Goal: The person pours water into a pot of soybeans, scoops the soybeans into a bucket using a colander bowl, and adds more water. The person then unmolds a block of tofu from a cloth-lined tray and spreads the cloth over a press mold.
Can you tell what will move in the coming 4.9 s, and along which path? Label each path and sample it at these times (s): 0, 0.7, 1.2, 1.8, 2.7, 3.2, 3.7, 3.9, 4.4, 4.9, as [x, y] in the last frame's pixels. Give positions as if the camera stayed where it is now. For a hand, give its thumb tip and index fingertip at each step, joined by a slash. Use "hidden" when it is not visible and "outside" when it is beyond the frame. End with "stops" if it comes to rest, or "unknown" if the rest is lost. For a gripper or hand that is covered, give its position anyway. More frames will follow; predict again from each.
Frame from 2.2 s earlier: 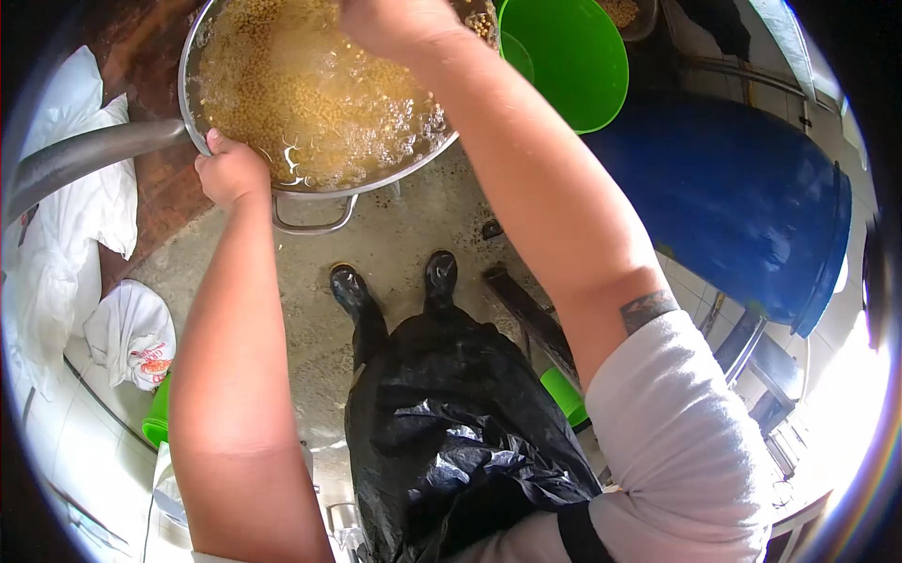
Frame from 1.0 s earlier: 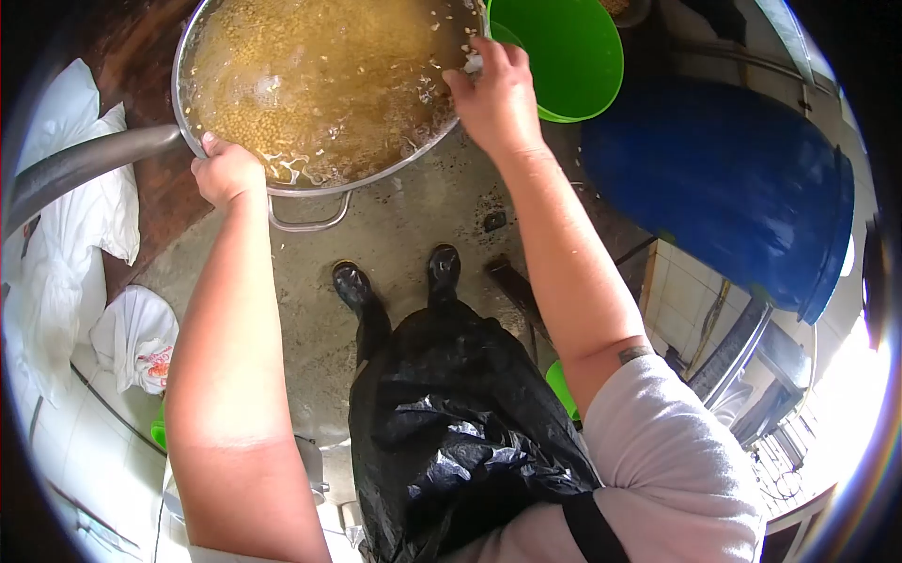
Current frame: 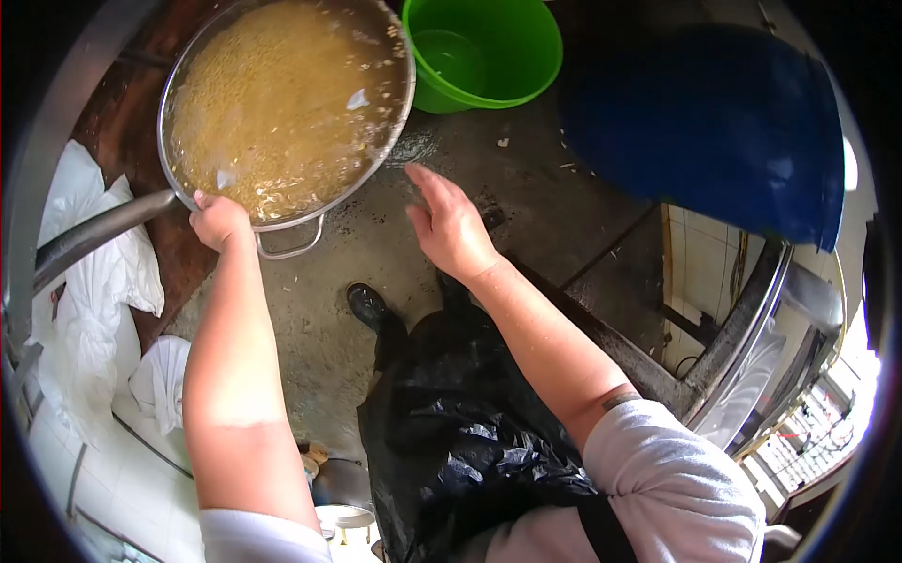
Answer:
steel colander bowl: hidden outside outside outside outside outside outside outside [234, 37] [262, 44]
right hand: [410, 205]/[413, 179] [572, 256]/[570, 246] [569, 132]/[565, 135] [543, 5]/[540, 1] outside outside outside outside [316, 10]/outside [329, 30]/[306, 5]

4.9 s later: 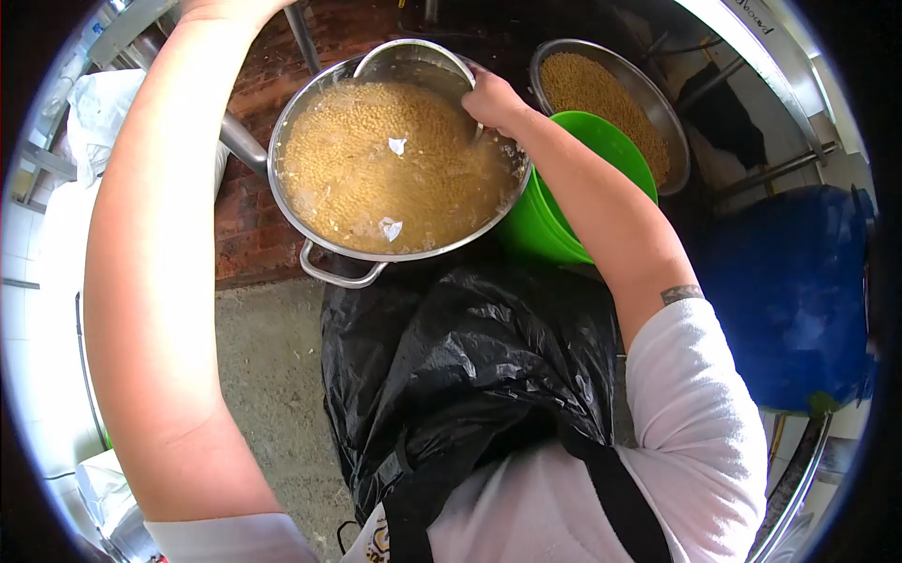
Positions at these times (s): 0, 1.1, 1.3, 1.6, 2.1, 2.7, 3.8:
steel colander bowl: [414, 77] [420, 122] [434, 115] [527, 85] [625, 162] [615, 146] [394, 56]
right hand: [470, 100]/[459, 73] [472, 145]/[465, 139] [487, 146]/[480, 142] [576, 139]/[565, 133] [667, 198]/[680, 159] [658, 193]/[666, 152] [467, 62]/[452, 15]

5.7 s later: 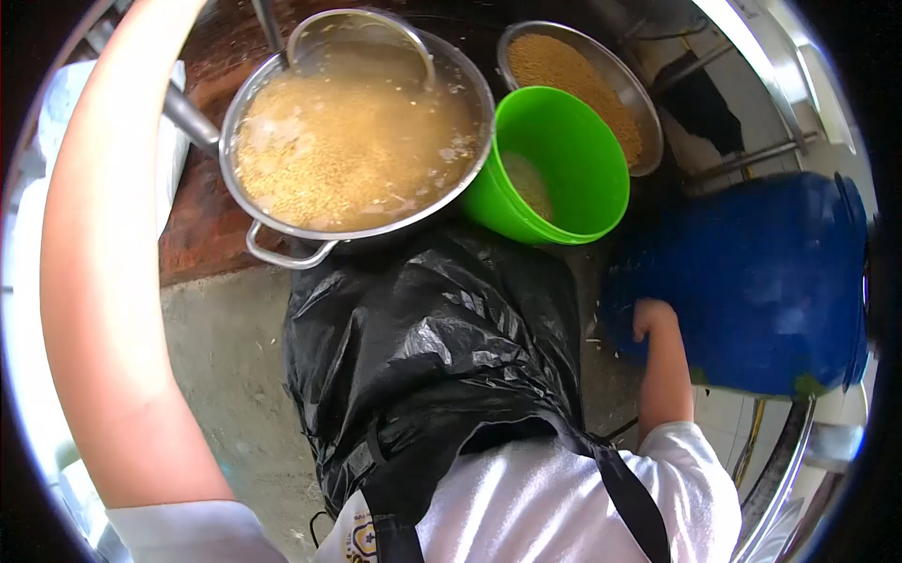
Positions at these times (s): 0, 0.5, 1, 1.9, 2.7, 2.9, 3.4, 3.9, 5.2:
steel colander bowl: [361, 49] [361, 49] [358, 72] [348, 123] [412, 82] [574, 78] [572, 155] [639, 108] hidden

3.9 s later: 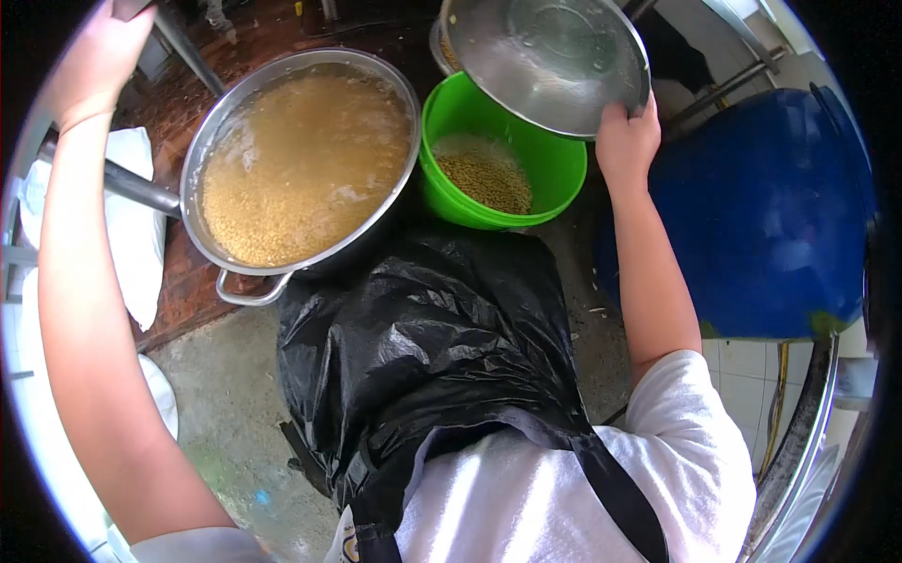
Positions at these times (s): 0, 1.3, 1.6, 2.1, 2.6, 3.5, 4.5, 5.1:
steel colander bowl: [547, 59] hidden hidden [280, 169] [296, 130] [529, 111] hidden hidden

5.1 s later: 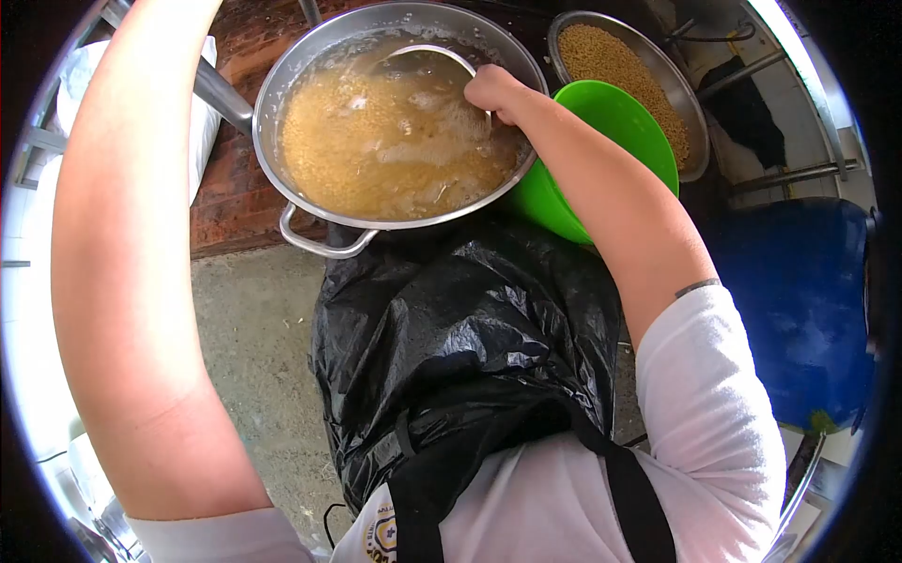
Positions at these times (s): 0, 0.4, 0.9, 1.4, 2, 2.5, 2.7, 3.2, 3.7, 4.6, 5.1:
large steel pot with handles: [399, 115] [399, 115] [399, 115] [399, 115] [399, 115] [399, 115] [399, 115] [399, 115] [399, 115] [430, 94] [402, 48]
steel colander bowl: hidden hidden [385, 125] [418, 78] [639, 118] [679, 105] [672, 112] [427, 27] [400, 113] [380, 49] [380, 49]

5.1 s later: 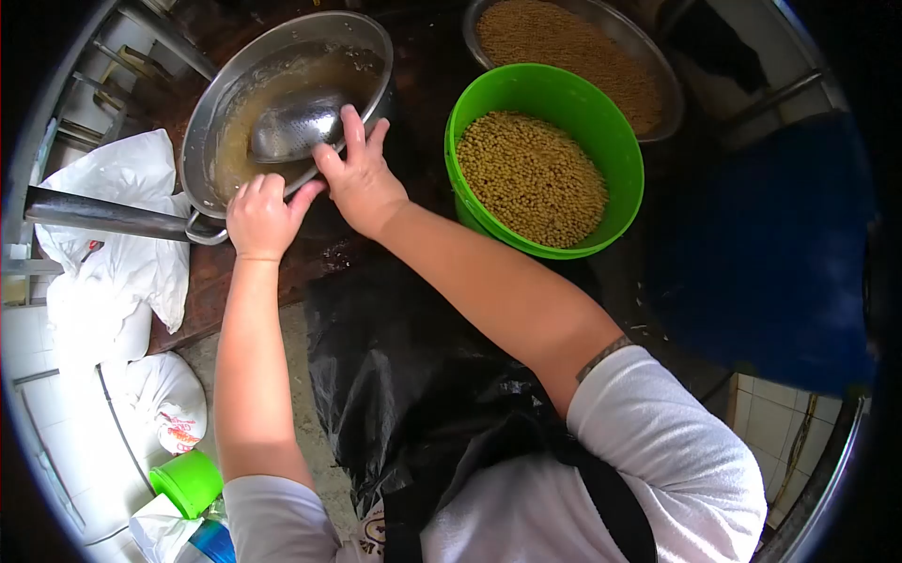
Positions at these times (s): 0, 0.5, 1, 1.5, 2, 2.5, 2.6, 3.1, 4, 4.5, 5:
large steel pot with handles: [286, 118] [279, 100] [276, 100] [270, 83] [288, 75] [246, 117] stops
large green plastic bucket: [543, 162] [543, 162] [522, 143] [453, 97] [474, 84] stops
left hand: [318, 186]/[279, 197] [293, 153]/[259, 161] [304, 154]/[267, 171] [300, 151]/[263, 164] [300, 154]/[262, 165] [441, 493]/[406, 410] outside/[329, 468] unknown
right hand: [335, 181]/[320, 146] [505, 103]/[531, 62] [602, 154]/[611, 124] [535, 84]/[542, 61] [540, 80]/[552, 69] unknown

